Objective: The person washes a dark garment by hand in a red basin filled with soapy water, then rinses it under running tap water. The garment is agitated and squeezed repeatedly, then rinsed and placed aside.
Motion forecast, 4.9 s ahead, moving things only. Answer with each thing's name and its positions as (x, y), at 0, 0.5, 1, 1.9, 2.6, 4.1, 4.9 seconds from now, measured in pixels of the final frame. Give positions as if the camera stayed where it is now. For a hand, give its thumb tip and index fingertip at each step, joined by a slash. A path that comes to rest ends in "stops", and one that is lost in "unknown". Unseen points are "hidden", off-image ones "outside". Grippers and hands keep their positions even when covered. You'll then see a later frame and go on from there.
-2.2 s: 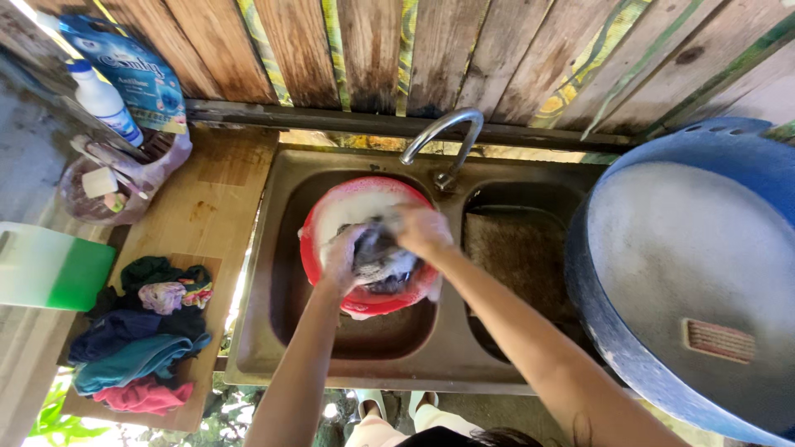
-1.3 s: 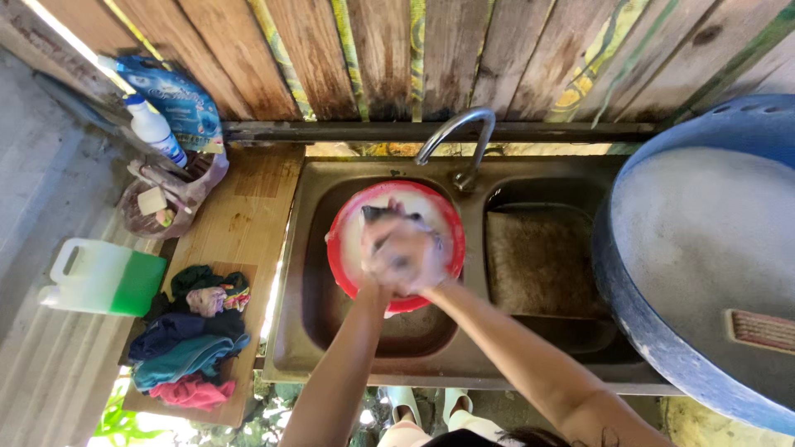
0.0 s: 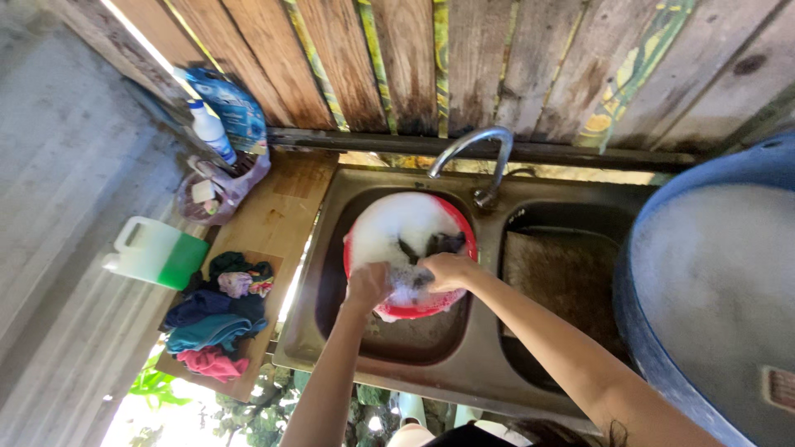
dark gray garment: (416, 267) (426, 266) (422, 249) (419, 261) (426, 241) (445, 239) (438, 255)
left hand: (405, 293)/(386, 274) (419, 261)/(411, 246) (415, 237)/(414, 201) (413, 212)/(430, 222) (393, 234)/(405, 233) (428, 266)/(431, 243) (423, 237)/(421, 233)
right hand: (427, 291)/(414, 262) (428, 189)/(429, 202) (414, 239)/(414, 238) (420, 230)/(416, 226) (465, 195)/(444, 186) (482, 181)/(463, 179) (462, 209)/(460, 217)

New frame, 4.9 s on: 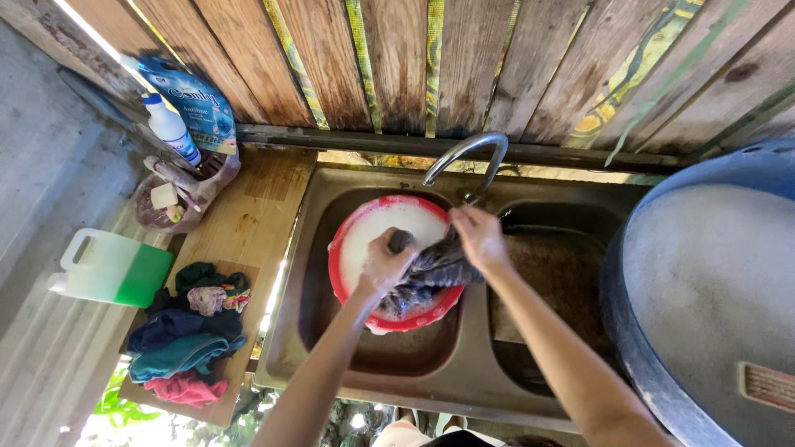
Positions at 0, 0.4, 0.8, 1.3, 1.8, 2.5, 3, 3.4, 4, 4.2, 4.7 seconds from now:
dark gray garment: (429, 267) (414, 284) (410, 287) (405, 291) (381, 264) (380, 267) (403, 257) (394, 303) (415, 256) (401, 264) (415, 256)
left hand: (414, 249)/(411, 245) (396, 296)/(401, 267) (394, 311)/(392, 299) (398, 272)/(397, 272) (361, 229)/(372, 232) (359, 219)/(366, 225) (363, 255)/(356, 230) (399, 303)/(394, 277) (399, 267)/(400, 257) (403, 258)/(404, 242) (405, 223)/(419, 224)
right hand: (453, 218)/(451, 227) (432, 289)/(416, 264) (423, 301)/(423, 288) (405, 266)/(410, 261) (394, 244)/(395, 228) (403, 276)/(390, 255) (462, 252)/(446, 238) (421, 303)/(418, 295) (415, 233)/(410, 225) (416, 278)/(406, 245) (436, 221)/(431, 226)

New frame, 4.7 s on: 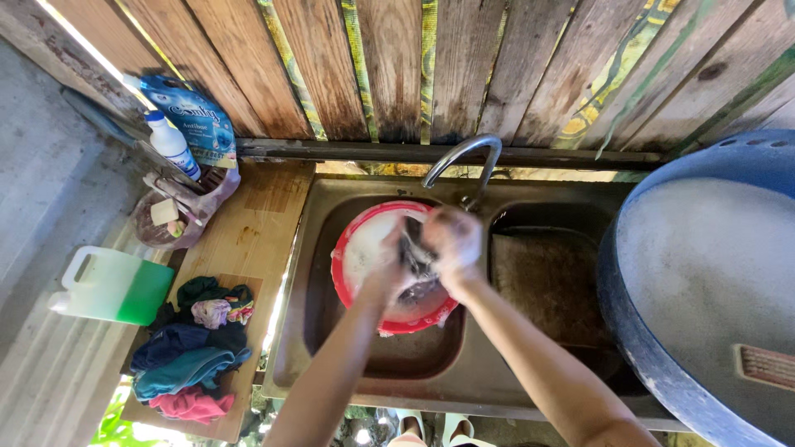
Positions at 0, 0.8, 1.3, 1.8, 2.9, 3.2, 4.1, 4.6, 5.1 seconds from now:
dark gray garment: (417, 252) (398, 266) (408, 251) (400, 268) (398, 270) (402, 267) (390, 266) (395, 271) (395, 261)
left hand: (405, 221)/(418, 223) (394, 243)/(390, 234) (372, 250)/(389, 240) (377, 244)/(396, 242) (385, 266)/(392, 271) (387, 245)/(379, 241) (359, 245)/(373, 236) (363, 255)/(378, 249) (362, 244)/(367, 242)
right hand: (436, 216)/(431, 221) (420, 276)/(415, 254) (435, 234)/(431, 213) (388, 257)/(393, 248) (389, 240)/(389, 220) (409, 264)/(433, 233) (364, 262)/(373, 249) (357, 272)/(355, 268) (405, 261)/(413, 247)

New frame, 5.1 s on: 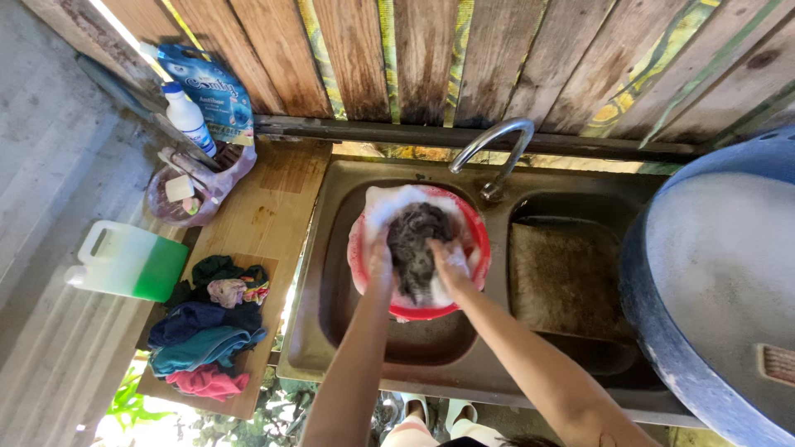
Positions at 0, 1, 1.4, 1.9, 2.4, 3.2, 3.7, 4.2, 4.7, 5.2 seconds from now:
dark gray garment: (416, 246) (412, 257) (417, 250) (409, 247) (409, 246) (403, 245) (414, 246) (423, 237) (412, 260) (433, 253)
left hand: (382, 227)/(386, 225) (376, 225)/(387, 219) (387, 232)/(398, 227) (384, 228)/(394, 224) (376, 223)/(387, 220) (371, 224)/(389, 220) (381, 226)/(394, 224) (398, 235)/(398, 238) (394, 239)/(399, 239) (392, 235)/(406, 226)
right hand: (427, 247)/(435, 232) (415, 230)/(423, 217) (383, 244)/(385, 225) (387, 246)/(394, 235) (416, 230)/(426, 222) (387, 250)/(390, 246) (385, 250)/(387, 248) (440, 225)/(451, 204) (434, 256)/(436, 247) (409, 249)/(406, 241)

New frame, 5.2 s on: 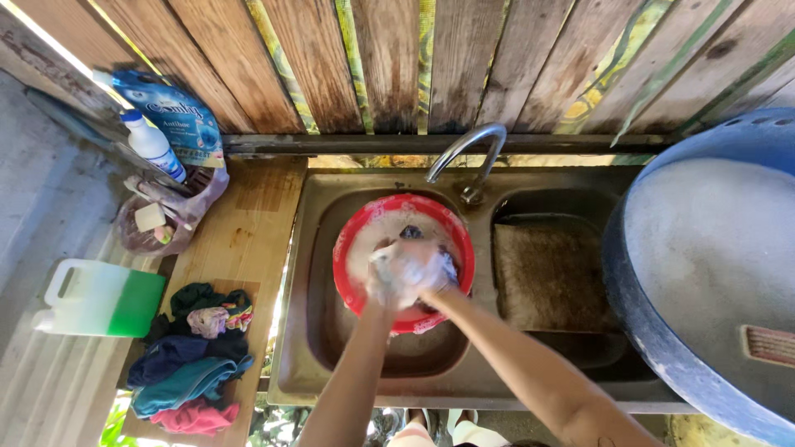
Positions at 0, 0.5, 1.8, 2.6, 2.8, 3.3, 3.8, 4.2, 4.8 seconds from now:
dark gray garment: (416, 261) (402, 266) (398, 247) (402, 260) (417, 264) (424, 261) (420, 271) (398, 256) (417, 274)
left hand: (373, 246)/(386, 235) (394, 286)/(372, 259) (354, 235)/(372, 224) (390, 246)/(406, 241) (387, 243)/(405, 240) (387, 243)/(404, 243) (414, 291)/(401, 282) (369, 237)/(394, 227) (410, 273)/(395, 262)
right hand: (391, 259)/(388, 252) (424, 291)/(421, 249) (402, 248)/(403, 234) (397, 256)/(396, 259) (403, 232)/(404, 233) (383, 260)/(383, 248) (409, 254)/(410, 252) (405, 241)/(406, 234) (430, 261)/(419, 224)

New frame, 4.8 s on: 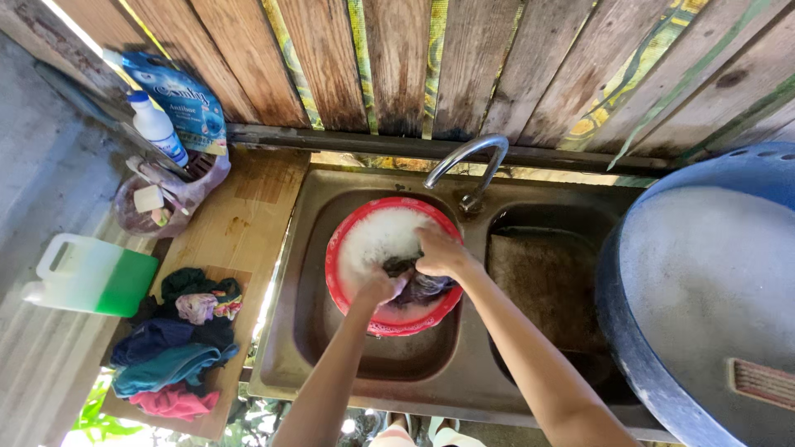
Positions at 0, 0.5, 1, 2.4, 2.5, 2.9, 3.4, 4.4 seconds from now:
dark gray garment: (414, 279) (392, 274) (404, 267) (401, 278) (389, 271) (398, 273) (417, 276) (411, 268)
left hand: (407, 278)/(393, 266) (366, 244)/(376, 243) (393, 283)/(382, 284) (390, 258)/(387, 254) (372, 244)/(374, 239) (366, 239)/(390, 234) (392, 250)/(412, 250) (389, 257)/(386, 248)
right hand: (428, 268)/(420, 229) (398, 263)/(400, 243) (403, 251)/(409, 241) (414, 254)/(423, 234) (404, 259)/(411, 242) (398, 260)/(399, 249) (391, 262)/(393, 262) (427, 243)/(423, 239)

